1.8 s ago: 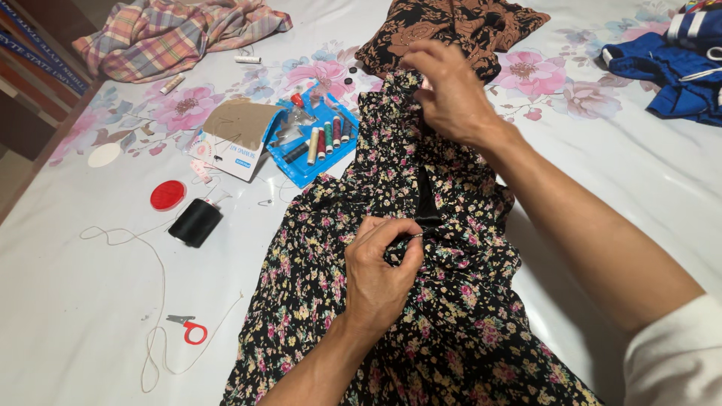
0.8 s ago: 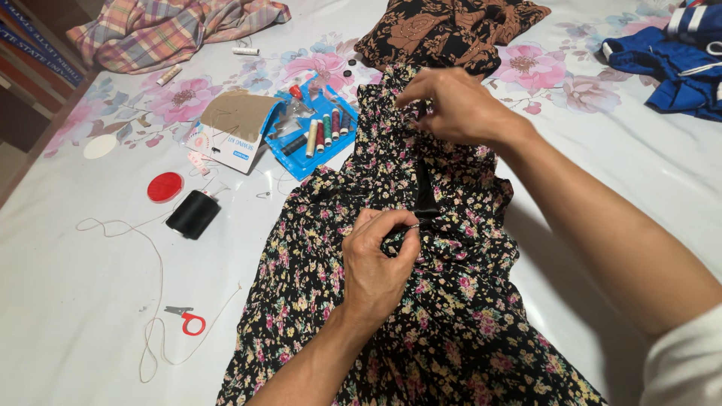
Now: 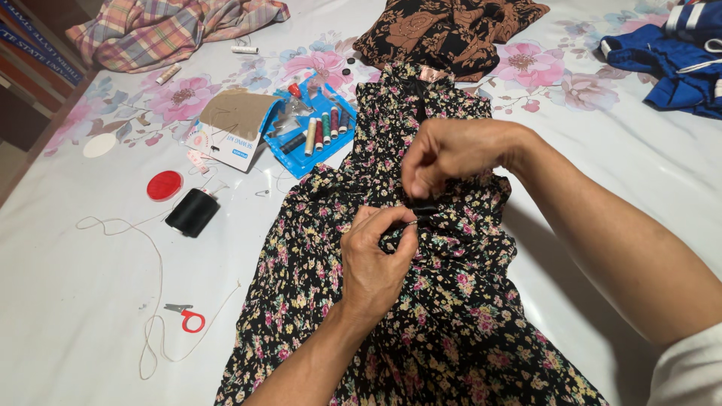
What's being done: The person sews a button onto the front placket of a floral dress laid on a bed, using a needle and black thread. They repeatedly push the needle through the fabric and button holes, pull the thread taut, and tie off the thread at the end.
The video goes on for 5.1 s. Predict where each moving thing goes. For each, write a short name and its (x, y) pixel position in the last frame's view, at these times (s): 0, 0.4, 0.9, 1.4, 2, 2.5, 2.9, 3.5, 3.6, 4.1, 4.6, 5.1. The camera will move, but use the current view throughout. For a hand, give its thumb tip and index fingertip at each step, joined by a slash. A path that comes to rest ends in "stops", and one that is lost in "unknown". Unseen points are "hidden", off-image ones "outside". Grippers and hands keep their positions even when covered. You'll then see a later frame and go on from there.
sewing needle with black thread: hidden hidden hidden hidden hidden hidden hidden (554, 13) (572, 11) (575, 95) (583, 168) (535, 146)
right hand: (416, 197)/(411, 201) (412, 148)/(406, 146) (413, 129)/(408, 127) (447, 159)/(440, 157) (455, 106)/(449, 100) (429, 17)/(422, 8) outside outside outside (611, 41)/(611, 25) (668, 172)/(660, 161) (540, 144)/(554, 132)

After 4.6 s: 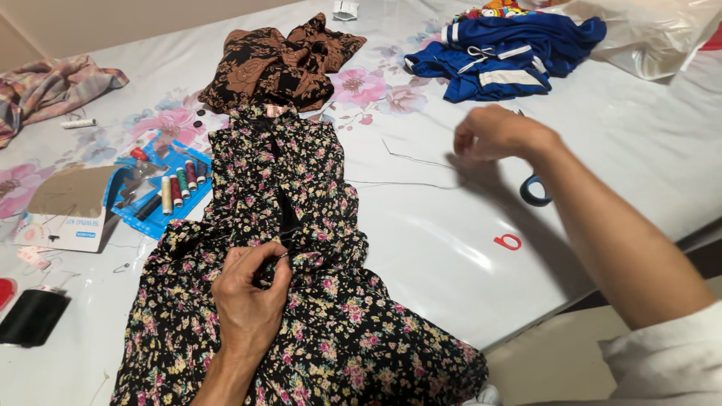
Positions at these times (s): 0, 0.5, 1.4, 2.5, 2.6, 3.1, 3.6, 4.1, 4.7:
sewing needle with black thread: (417, 171) (384, 161) (266, 105) (283, 246) (281, 247) (282, 248) (283, 247) (287, 245) (290, 244)
right hand: (469, 161)/(462, 154) (386, 159)/(394, 147) (281, 100)/(273, 97) (290, 244)/(289, 249) (290, 243)/(290, 250) (292, 248)/(287, 252) stops

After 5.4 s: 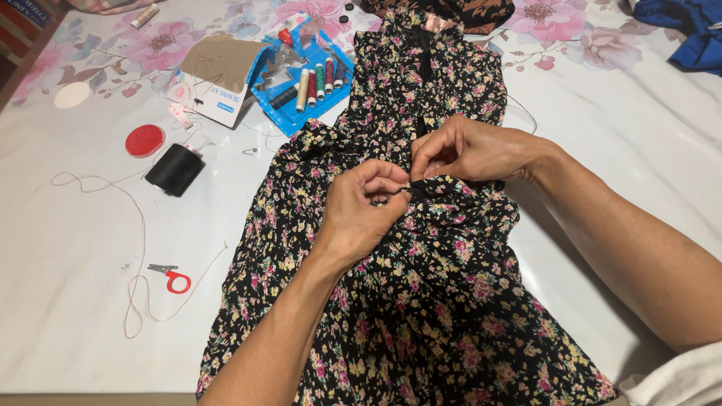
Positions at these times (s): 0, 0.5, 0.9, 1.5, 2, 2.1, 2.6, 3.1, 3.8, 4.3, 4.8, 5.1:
black floral dress: (403, 230) (403, 230) (403, 230) (403, 230) (404, 230) (404, 230) (402, 232) (395, 243) (396, 252) (396, 253) (395, 245) (396, 247)
sewing needle with black thread: (411, 180) (410, 182) (411, 179) (410, 180) (410, 182) (410, 182) (408, 185) (403, 192) (405, 196) (406, 201) (442, 212) (483, 266)
right hand: (423, 183)/(415, 188) (424, 185)/(415, 187) (425, 182)/(415, 185) (424, 184)/(413, 187) (423, 184)/(415, 188) (425, 184)/(414, 187) (419, 171)/(411, 169) (410, 201)/(401, 192) (412, 215)/(414, 206) (412, 213)/(411, 206) (457, 201)/(456, 197) (488, 273)/(487, 272)

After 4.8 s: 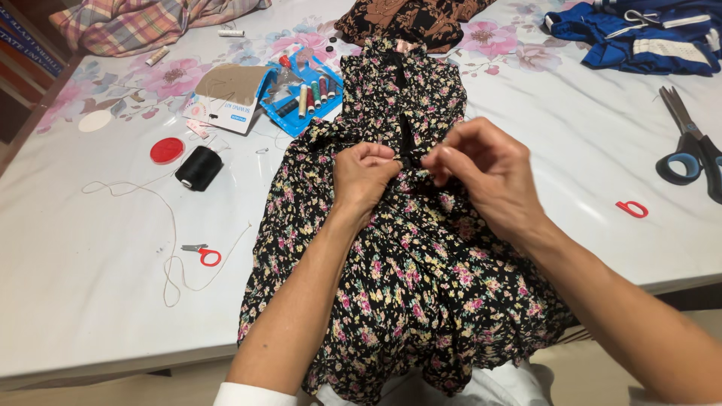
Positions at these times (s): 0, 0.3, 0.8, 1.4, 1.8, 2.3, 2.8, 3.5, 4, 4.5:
sewing needle with black thread: (432, 159) (466, 184) (454, 176) (427, 158) (407, 163) (433, 165) (465, 165) (413, 157) (417, 164) (420, 167)
right hand: (443, 148)/(441, 146) (471, 188)/(470, 189) (455, 179)/(453, 186) (432, 154)/(424, 154) (415, 166)/(416, 159) (445, 169)/(438, 165) (476, 180)/(478, 175) (419, 160)/(415, 158) (428, 167)/(430, 159) (431, 169)/(423, 168)

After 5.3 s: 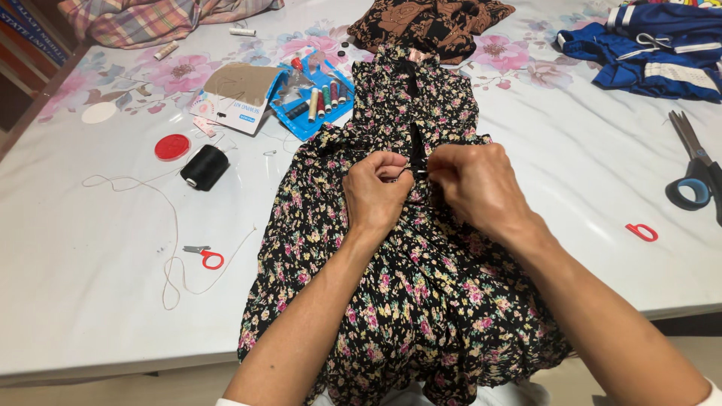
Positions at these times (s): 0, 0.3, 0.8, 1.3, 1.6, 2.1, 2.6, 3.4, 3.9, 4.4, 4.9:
black floral dress: (404, 222) (403, 222) (402, 223) (400, 224) (401, 223) (397, 214) (400, 205) (403, 200) (404, 197) stops
sewing needle with black thread: (423, 170) (423, 170) (420, 172) (412, 175) (407, 170) (412, 149) (408, 167) (401, 84) (410, 57) (402, 136) (408, 167)
right hand: (447, 167)/(430, 168) (437, 175)/(429, 170) (429, 177)/(425, 171) (421, 177)/(420, 173) (414, 174)/(427, 165) (419, 147)/(420, 150) (406, 157)/(408, 162) (415, 58)/(407, 71) (434, 25)/(430, 32) (414, 129)/(399, 128) (413, 166)/(407, 170)

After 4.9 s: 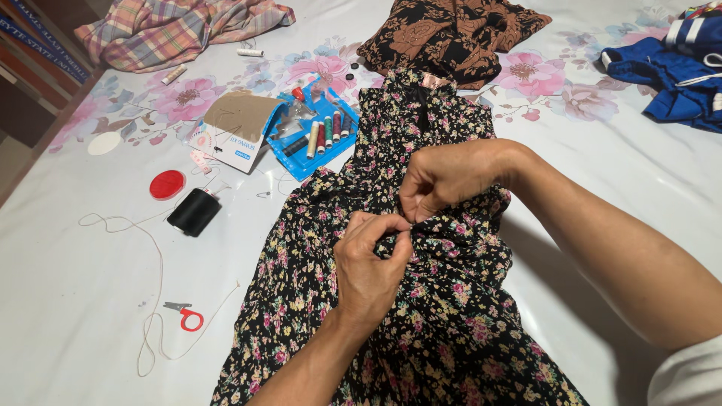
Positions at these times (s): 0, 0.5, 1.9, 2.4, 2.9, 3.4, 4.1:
sewing needle with black thread: (411, 224) (408, 170) (418, 151) (437, 105) (445, 95) (476, 97) (424, 190)
right hand: (417, 224)/(411, 227) (416, 171)/(424, 172) (432, 145)/(423, 154) (456, 101)/(440, 102) (461, 96)/(446, 94) (488, 100)/(481, 95) (433, 190)/(426, 189)

